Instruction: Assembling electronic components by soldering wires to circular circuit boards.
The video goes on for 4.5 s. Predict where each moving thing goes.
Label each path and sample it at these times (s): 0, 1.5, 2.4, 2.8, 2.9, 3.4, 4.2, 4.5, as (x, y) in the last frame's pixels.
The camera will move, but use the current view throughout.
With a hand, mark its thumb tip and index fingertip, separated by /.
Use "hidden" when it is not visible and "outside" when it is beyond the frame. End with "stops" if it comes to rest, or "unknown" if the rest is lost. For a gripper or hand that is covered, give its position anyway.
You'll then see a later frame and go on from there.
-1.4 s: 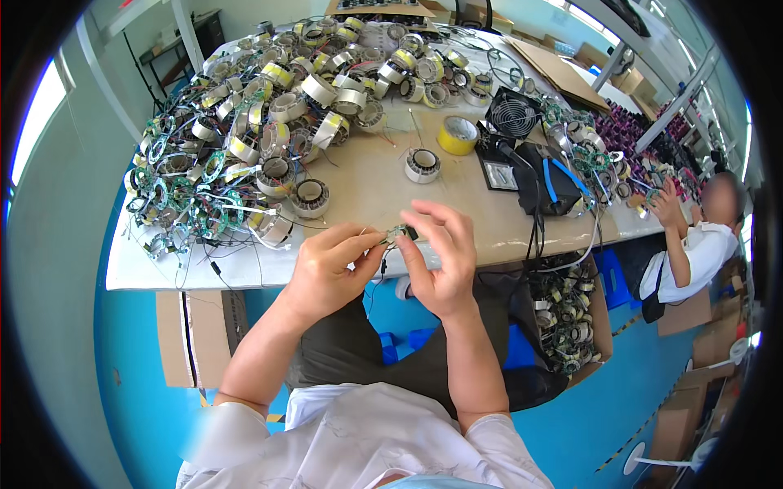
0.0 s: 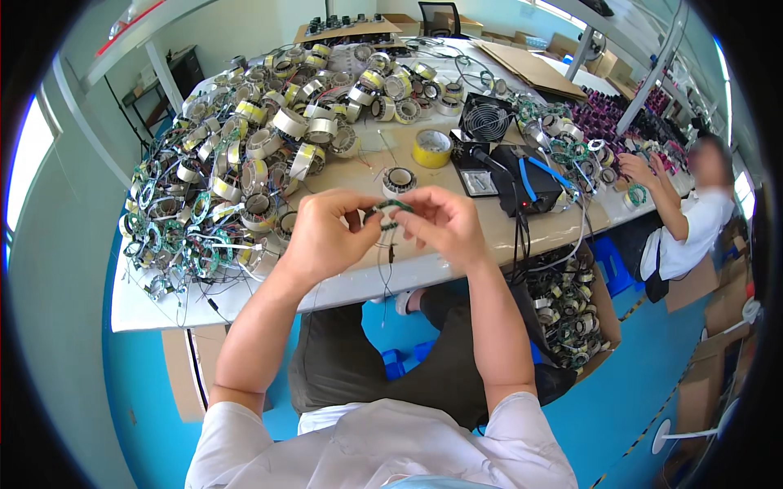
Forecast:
green ring circuit board with wires: (390, 215) (368, 155) (364, 157) (369, 156) (372, 158) (368, 158) (373, 160) (376, 161)
left hand: (376, 219)/(379, 205) (355, 163)/(354, 148) (355, 168)/(354, 153) (359, 169)/(361, 154) (360, 169)/(363, 153) (360, 172)/(358, 157) (366, 168)/(367, 157) (368, 172)/(368, 159)
right hand: (401, 220)/(401, 205) (390, 171)/(383, 164) (367, 165)/(367, 160) (369, 167)/(369, 167) (373, 169)/(371, 168) (369, 169)/(371, 166) (375, 170)/(379, 169) (381, 167)/(383, 166)

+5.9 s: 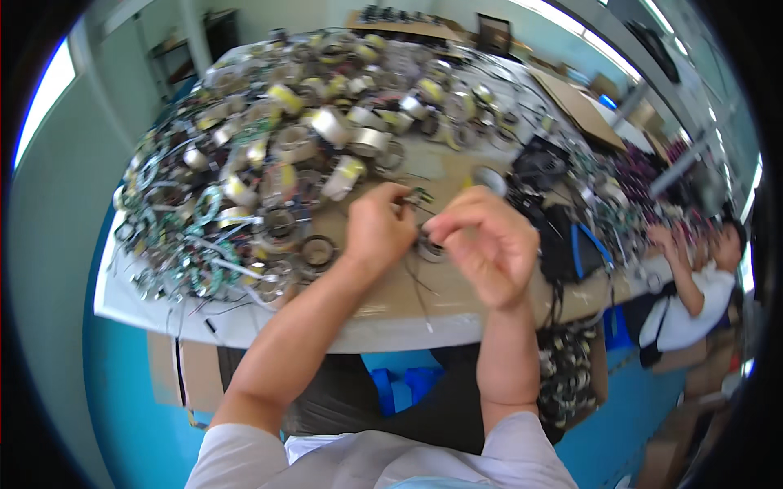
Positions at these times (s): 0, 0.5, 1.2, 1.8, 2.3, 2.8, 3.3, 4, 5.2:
green ring circuit board with wires: (417, 198) (411, 200) (429, 201) (425, 188) (400, 184) (423, 184) (424, 195) (424, 196) (429, 192)
round motor stator with yellow tape: (432, 243) (432, 243) (432, 243) (435, 240) (421, 239) (429, 227) (434, 234) (442, 239) (442, 239)
left hand: (406, 208)/(406, 195) (407, 201)/(402, 190) (417, 205)/(419, 186) (408, 195)/(414, 180) (383, 195)/(392, 180) (406, 193)/(416, 179) (415, 213)/(428, 197) (414, 213)/(425, 195) (409, 197)/(415, 181)
right hand: (448, 238)/(440, 228) outside/(483, 478) (473, 453)/(462, 445) (442, 223)/(439, 203) (420, 260)/(420, 221) (440, 247)/(427, 233) (442, 242)/(437, 233) (453, 241)/(452, 191) (433, 214)/(428, 207)

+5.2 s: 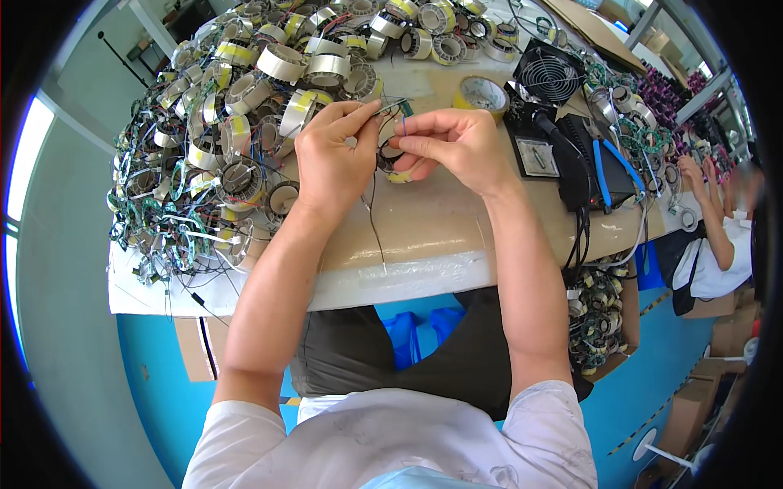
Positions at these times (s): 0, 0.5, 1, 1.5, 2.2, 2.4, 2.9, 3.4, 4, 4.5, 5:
green ring circuit board with wires: (399, 110) (401, 106) (399, 109) (399, 109) (402, 106) (400, 106) (403, 107) (406, 108) (421, 117) (423, 127) (423, 128)
left hand: (376, 119)/(379, 100) (379, 117)/(376, 103) (379, 120)/(379, 105) (377, 120)/(382, 100) (386, 114)/(384, 110) (387, 112)/(386, 110) (387, 110)/(387, 109) (390, 114)/(388, 107) (414, 137)/(419, 123) (422, 151)/(425, 136) (394, 123)/(380, 116)
right hand: (403, 133)/(399, 127) (404, 126)/(400, 122) (395, 125)/(393, 126) (394, 124)/(393, 127) (409, 110)/(414, 111) (407, 111)/(413, 112) (409, 111)/(417, 116) (409, 113)/(419, 118) (443, 126)/(449, 134) (439, 117)/(432, 113) (440, 118)/(434, 109)

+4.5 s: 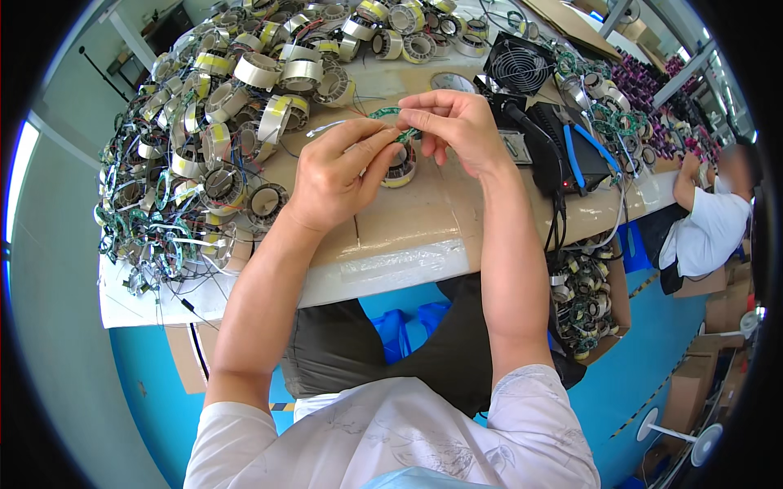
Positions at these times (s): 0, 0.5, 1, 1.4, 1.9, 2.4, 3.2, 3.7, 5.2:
black-handled soldering iron: (524, 122) (524, 122) (524, 122) (524, 122) (510, 114) (540, 130) (486, 194) (480, 194) (471, 149)
left hand: (393, 146)/(394, 132) (364, 121)/(350, 115) (373, 140)/(365, 137) (385, 144)/(379, 137) (384, 144)/(378, 139) (382, 146)/(376, 142) (381, 146)/(377, 141) (376, 145)/(376, 145) (379, 149)/(373, 146)
right hand: (408, 113)/(402, 109) (409, 114)/(404, 106) (413, 115)/(407, 105) (413, 115)/(408, 105) (484, 94)/(474, 106) (546, 124)/(527, 128) (517, 199)/(498, 184) (500, 192)/(489, 184) (465, 146)/(469, 124)

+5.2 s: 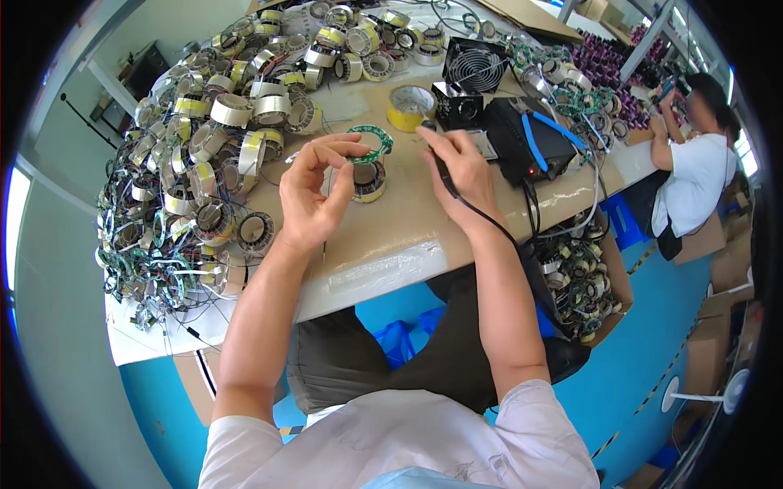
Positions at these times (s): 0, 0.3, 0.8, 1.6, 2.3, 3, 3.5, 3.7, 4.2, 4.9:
black-handled soldering iron: (437, 153) (426, 126) (369, 131) (467, 160) (460, 175) (459, 175) (458, 175) (458, 174) (458, 174) (464, 168)
left hand: (348, 166)/(343, 164) (364, 163)/(361, 157) (354, 168)/(351, 164) (354, 164)/(348, 164) (345, 165)/(340, 161) (344, 166)/(342, 161) unknown
right hand: (430, 151)/(429, 130) (418, 146)/(411, 130) (375, 160)/(358, 145) (490, 168)/(473, 140) (479, 171)/(460, 161) (473, 169)/(459, 159) unknown

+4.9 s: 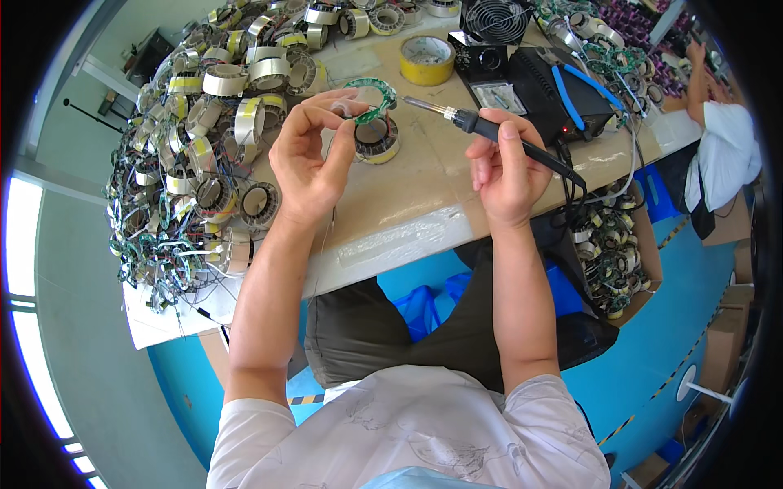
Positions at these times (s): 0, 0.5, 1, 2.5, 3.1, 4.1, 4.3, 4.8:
green ring circuit board with wires: (369, 100) (371, 105) (376, 107) outside hidden hidden hidden hidden
round motor stator with yellow tape: (376, 138) (376, 138) (369, 148) (617, 5) hidden hidden hidden hidden
black-handled soldering iron: (485, 127) (517, 91) (505, 73) stops
round motor stator with yellow tape: hidden hidden hidden hidden hidden (339, 106) (374, 150) (369, 146)
left hand: (349, 126)/(342, 123) (356, 128)/(349, 132) (363, 119)/(357, 122) (340, 108)/(334, 114) (368, 117)/(360, 118) (356, 144)/(374, 124) (348, 143)/(368, 125) (335, 140)/(360, 121)
right hand: (507, 125)/(488, 112) (517, 84)/(510, 83) (388, 134)/(405, 107) outside/(630, 11) (412, 50)/(415, 46) (378, 54)/(388, 87) (376, 98)/(408, 122) (389, 78)/(394, 102)

